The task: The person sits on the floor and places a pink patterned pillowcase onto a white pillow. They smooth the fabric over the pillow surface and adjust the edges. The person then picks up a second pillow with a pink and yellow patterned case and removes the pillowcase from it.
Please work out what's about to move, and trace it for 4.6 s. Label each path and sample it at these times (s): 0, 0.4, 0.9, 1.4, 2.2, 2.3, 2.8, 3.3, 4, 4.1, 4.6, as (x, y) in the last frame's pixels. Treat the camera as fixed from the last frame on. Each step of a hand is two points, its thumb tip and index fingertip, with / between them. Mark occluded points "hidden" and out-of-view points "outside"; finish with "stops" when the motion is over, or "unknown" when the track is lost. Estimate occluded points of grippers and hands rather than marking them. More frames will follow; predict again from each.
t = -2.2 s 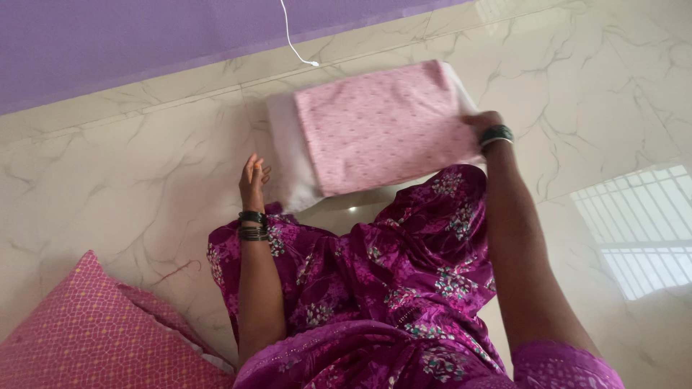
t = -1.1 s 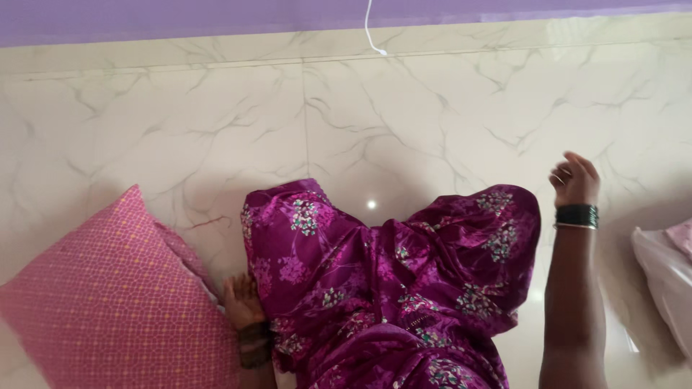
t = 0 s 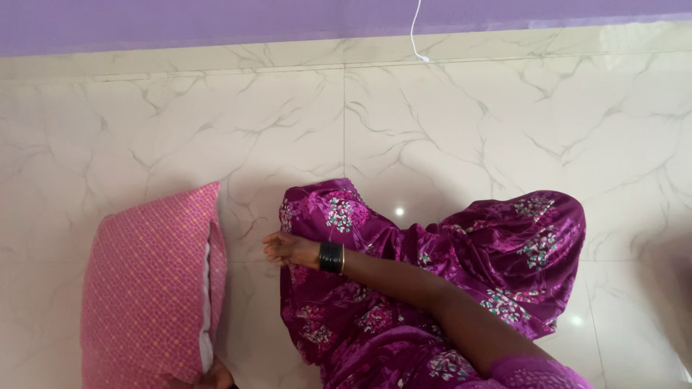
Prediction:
pink and yellow patterned pillowcase: (151, 294) (163, 182) (394, 124) (399, 128) (402, 116) (401, 115) (385, 120) (393, 115) (380, 115) (380, 116) (367, 146)
plain white pillow: (162, 297) (275, 218) (399, 132) (410, 147) (412, 148) (411, 149) (382, 160) (389, 158) (376, 163) (375, 162) (411, 189)
left hand: (219, 335)/(230, 321) (263, 231)/(254, 225) (403, 196)/(409, 183) (434, 223)/(443, 215) (411, 209)/(409, 202) (399, 202)/(399, 200) (347, 171)/(341, 166) (404, 211)/(383, 202) (350, 191)/(356, 181) (355, 192)/(359, 182) (409, 226)/(412, 210)
right hand: (269, 248)/(265, 241) (368, 182)/(342, 177) (448, 185)/(430, 180) (484, 171)/(494, 155) (429, 198)/(430, 189) (422, 197)/(426, 193) (411, 200)/(415, 204) (390, 204)/(395, 203) (433, 209)/(442, 190) (448, 190)/(451, 174) (468, 126)/(459, 126)

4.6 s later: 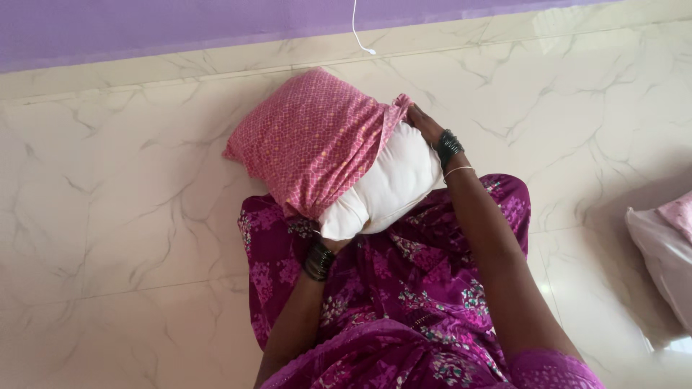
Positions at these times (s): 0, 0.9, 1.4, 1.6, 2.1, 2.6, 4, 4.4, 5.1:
pink and yellow patterned pillowcase: (308, 140) (313, 119) (323, 95) (310, 90) (285, 125) (287, 119) (284, 130) (260, 109) (272, 127)
plain white pillow: (362, 178) (343, 206) (339, 179) (340, 172) (374, 164) (372, 139) (381, 168) (360, 161) (370, 136)
left hand: (363, 217)/(364, 199) (374, 163)/(367, 130) (304, 88)/(312, 84) (305, 99)/(306, 87) (338, 193)/(320, 154) (328, 178)/(297, 145) (359, 144)/(341, 116) (278, 88)/(273, 84) (319, 163)/(275, 140)
right hand: (410, 107)/(402, 107) (376, 189)/(384, 174) (379, 213)/(369, 204) (394, 186)/(385, 179) (371, 180)/(377, 152) (378, 171)/(374, 153) (369, 157)/(381, 147) (371, 190)/(383, 187) (349, 194)/(357, 153)

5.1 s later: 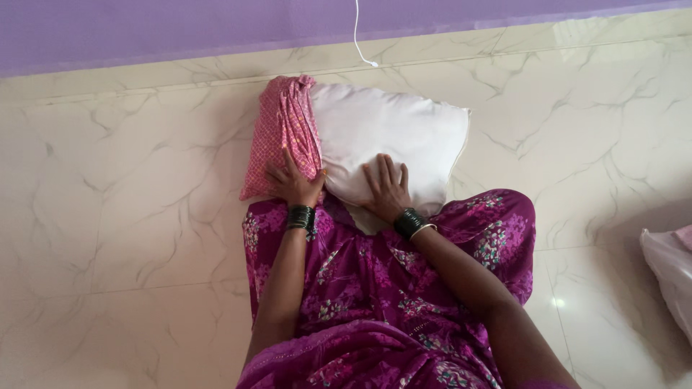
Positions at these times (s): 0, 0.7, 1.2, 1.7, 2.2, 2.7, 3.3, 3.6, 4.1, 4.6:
pink and yellow patterned pillowcase: (283, 135) (293, 130) (297, 123) (256, 156) (318, 96) (356, 167) (356, 174) (363, 174) (358, 171) (358, 167)
plain white pillow: (378, 146) (379, 141) (381, 142) (406, 167) (399, 155) (407, 128) stops
left hand: (328, 171)/(286, 148) (292, 178)/(270, 161) (277, 165)/(276, 164) (208, 165)/(187, 161) (346, 127)/(339, 83) (340, 179)/(349, 162) (342, 217)/(353, 202) (317, 212)/(322, 211) (288, 184)/(285, 176) (376, 200)/(378, 192)
right hand: (355, 203)/(365, 163) (386, 168)/(382, 159) (412, 164)/(407, 155) (451, 156)/(445, 153) (409, 171)/(404, 165) (435, 163)/(437, 154) (418, 170)/(421, 146) (443, 155)/(442, 151) (450, 152)/(446, 137) (436, 182)/(436, 157)

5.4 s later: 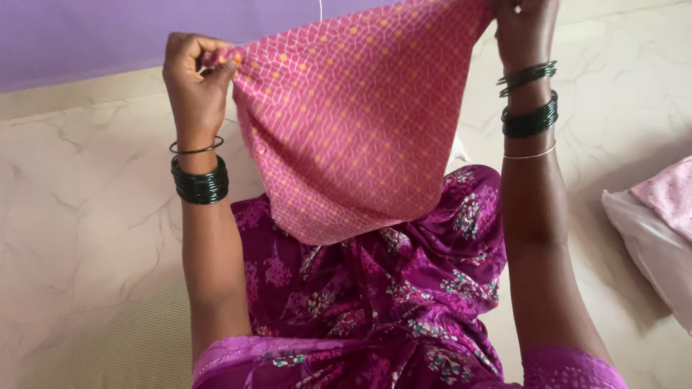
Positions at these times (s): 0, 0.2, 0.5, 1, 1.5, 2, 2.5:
pink and yellow patterned pillowcase: (346, 124) (331, 72) (345, 161) (344, 153) (327, 163) (360, 219) (346, 152)
left hand: (246, 47)/(225, 55) (155, 36)/(132, 32) (183, 187)/(175, 190) (300, 252)/(302, 246) (207, 264)/(198, 254) (133, 322)/(130, 318) (223, 117)/(177, 99)
right hand: outside/(494, 1) outside (507, 264)/(499, 268) (367, 213)/(361, 205) (405, 176)/(413, 170) (547, 140)/(545, 139) (470, 14)/(472, 3)

